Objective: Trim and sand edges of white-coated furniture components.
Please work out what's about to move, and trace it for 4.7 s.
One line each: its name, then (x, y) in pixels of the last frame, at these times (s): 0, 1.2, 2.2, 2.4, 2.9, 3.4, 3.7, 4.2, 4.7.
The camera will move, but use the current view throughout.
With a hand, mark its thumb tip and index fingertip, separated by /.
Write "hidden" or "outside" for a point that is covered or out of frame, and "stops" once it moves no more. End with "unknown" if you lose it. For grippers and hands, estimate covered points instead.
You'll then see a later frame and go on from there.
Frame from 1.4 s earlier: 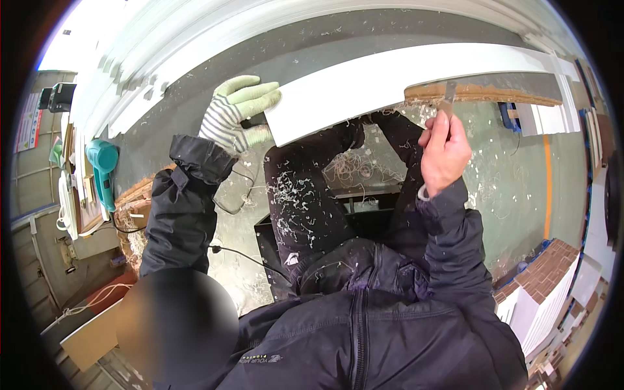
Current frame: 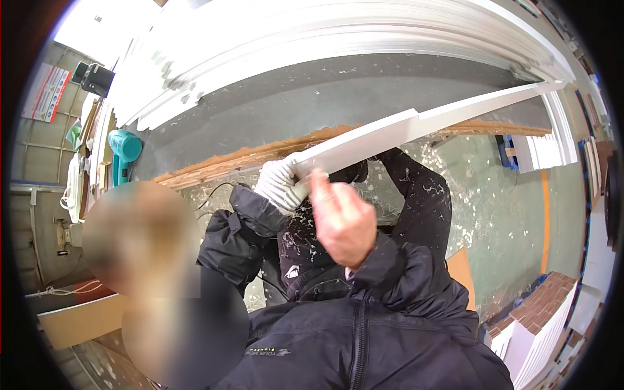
metal scraper blade: (318, 171) (329, 202) (483, 112) (409, 142) (436, 118) (455, 136) (504, 114) (323, 180) (353, 150)
long white notched board: (429, 121) (451, 126) (445, 125) (440, 124) (391, 114) (381, 134) (382, 141) (358, 155) (388, 141)
left hand: (321, 177)/(323, 160) (313, 184)/(323, 163) (273, 204)/(275, 195) (273, 203)/(275, 192) (200, 170)/(210, 162) (232, 180)/(238, 162) (236, 196)/(231, 171) (258, 200)/(251, 174) (240, 205)/(253, 185)
right hand: (326, 202)/(321, 170) (350, 223)/(346, 213) (485, 131)/(488, 110) (427, 160)/(424, 134) (434, 138)/(432, 129) (452, 154)/(450, 143) (500, 125)/(503, 110) (362, 193)/(347, 166) (368, 167)/(371, 166)

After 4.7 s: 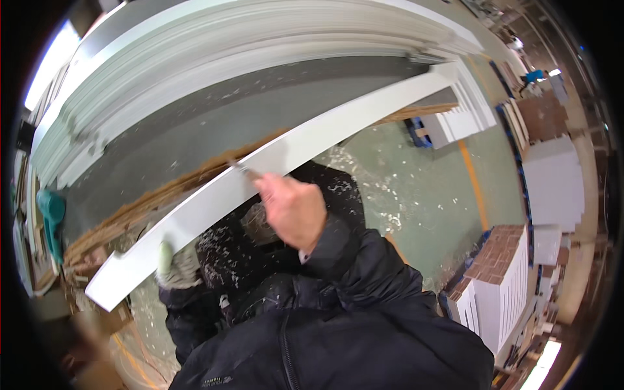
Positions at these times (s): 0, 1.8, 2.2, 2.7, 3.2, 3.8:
metal scraper blade: (246, 172) (451, 125) (418, 132) (385, 150) (330, 202) (459, 21)
long white notched board: (288, 152) (300, 163) (324, 169) (234, 196) (213, 220) outside
left hand: (160, 246)/(169, 223) (83, 254)/(97, 183) (168, 175)/(198, 101) (70, 326)/(63, 302) (74, 312)/(52, 257) (72, 80)/(99, 77)
right hand: (262, 186)/(267, 184) (437, 124)/(426, 126) (424, 144)/(421, 155) (386, 164)/(379, 184) (312, 231)/(313, 212) (440, 19)/(437, 25)

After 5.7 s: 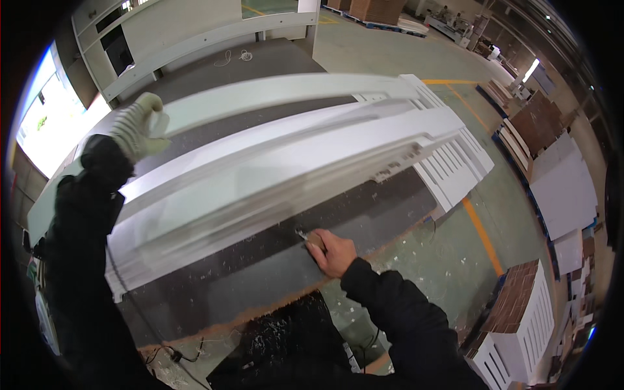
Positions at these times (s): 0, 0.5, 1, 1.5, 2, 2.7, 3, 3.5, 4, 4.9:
metal scraper blade: (310, 239) (380, 266) (425, 234) (431, 224) (391, 249) (353, 276) (378, 251) (376, 253) (366, 260) (305, 294)
long white notched board: (249, 95) (282, 224) (311, 244) (309, 248) (296, 255) (294, 258) (297, 258) (299, 260) (298, 264) (293, 269)
left hand: (149, 147)/(146, 115) (169, 329)/(159, 301) (234, 306)/(235, 282) (221, 326)/(220, 300) (218, 328)/(216, 302) (223, 325)/(224, 301) (223, 323)/(225, 301) (224, 324)/(225, 301) stops
right hand: (303, 247)/(309, 232) (373, 275)/(366, 272) (418, 247)/(423, 239) (428, 229)/(431, 218) (402, 256)/(400, 244) (366, 284)/(366, 270) (371, 263)/(378, 262) (373, 266)/(379, 266) (373, 274)/(376, 263) (331, 298)/(324, 285)

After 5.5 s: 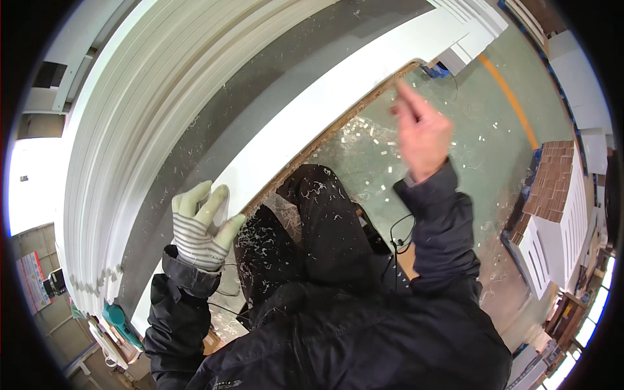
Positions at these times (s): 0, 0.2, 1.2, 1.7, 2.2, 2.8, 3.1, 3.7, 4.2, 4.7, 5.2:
metal scraper blade: (397, 83) (291, 163) (273, 183) (302, 150) (310, 143) (267, 200) (267, 186) (251, 208) (239, 233) (233, 215) (269, 203)
long white notched board: (283, 136) (289, 133) (272, 143) (262, 158) (257, 163) (263, 153) (256, 161) (244, 168) (246, 166) (269, 132) (279, 124)
left hand: (238, 219)/(223, 188) (248, 208)/(231, 174) (249, 229)/(216, 185) (235, 231)/(212, 202) (205, 263)/(183, 232) (236, 241)/(204, 194) (211, 277)/(182, 245) (220, 263)/(192, 229) (222, 257)/(195, 223) (224, 248)/(196, 212) (236, 256)/(197, 208)
right hand: (390, 118)/(383, 98) (337, 172)/(314, 155) (300, 191)/(288, 174) (305, 188)/(285, 171) (317, 164)/(309, 140) (281, 209)/(271, 191) (284, 203)/(267, 187) (265, 231)/(252, 220) (265, 239)/(245, 236) (269, 215)/(245, 215) (287, 223)/(271, 213)

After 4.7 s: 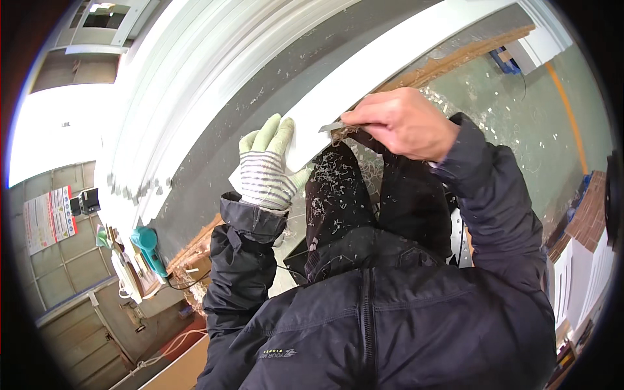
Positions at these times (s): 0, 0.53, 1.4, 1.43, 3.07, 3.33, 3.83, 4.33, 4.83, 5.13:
metal scraper blade: (333, 127) (373, 124) (306, 175) (292, 190) hidden (468, 121) (419, 54) (531, 69) (492, 66) (518, 55)
long white notched board: (380, 60) (396, 52) (368, 71) (366, 73) (557, 37) (184, 239) (347, 90) (389, 66) (380, 76) (382, 75)
left hand: (304, 169)/(288, 121) (317, 180)/(291, 116) (269, 176)/(279, 138) (270, 177)/(279, 138) (419, 212)/(414, 168) (161, 285)/(148, 213) (271, 140)/(307, 157) (310, 148)/(300, 112) (302, 154)/(294, 117) (301, 153)/(295, 116)
right hand: (372, 134)/(348, 128) (387, 147)/(374, 134) (335, 179)/(324, 165) (321, 194)/(306, 184) (532, 53)/(520, 27) (484, 101)/(457, 51) (431, 75)/(425, 35) (526, 74)/(522, 68) (511, 70)/(500, 60) (519, 66)/(511, 63)

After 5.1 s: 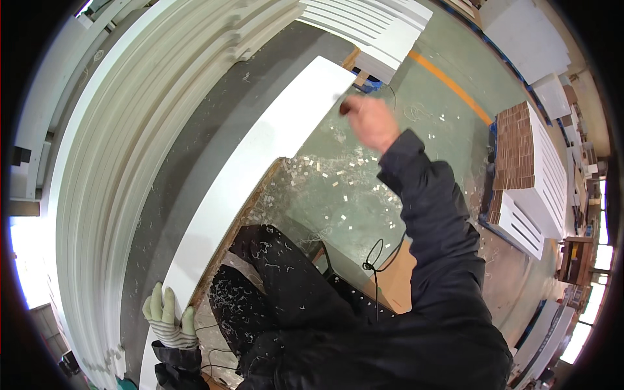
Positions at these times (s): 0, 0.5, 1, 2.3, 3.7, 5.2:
metal scraper blade: (345, 100) (297, 168) (309, 126) (299, 154) (236, 239) (233, 228)
long white notched board: (218, 210) (214, 211) (211, 213) (218, 221) (210, 230) (193, 267)
left hand: (188, 310)/(167, 289) (188, 309)/(166, 288) (186, 311)/(165, 291) (194, 304)/(172, 284) (212, 295)/(173, 269) (196, 335)/(162, 319)
right hand: (348, 115)/(340, 116) (319, 171)/(309, 173) (327, 148)/(320, 157) (296, 173)/(288, 168) (253, 243)/(249, 241) (240, 250)/(242, 249)

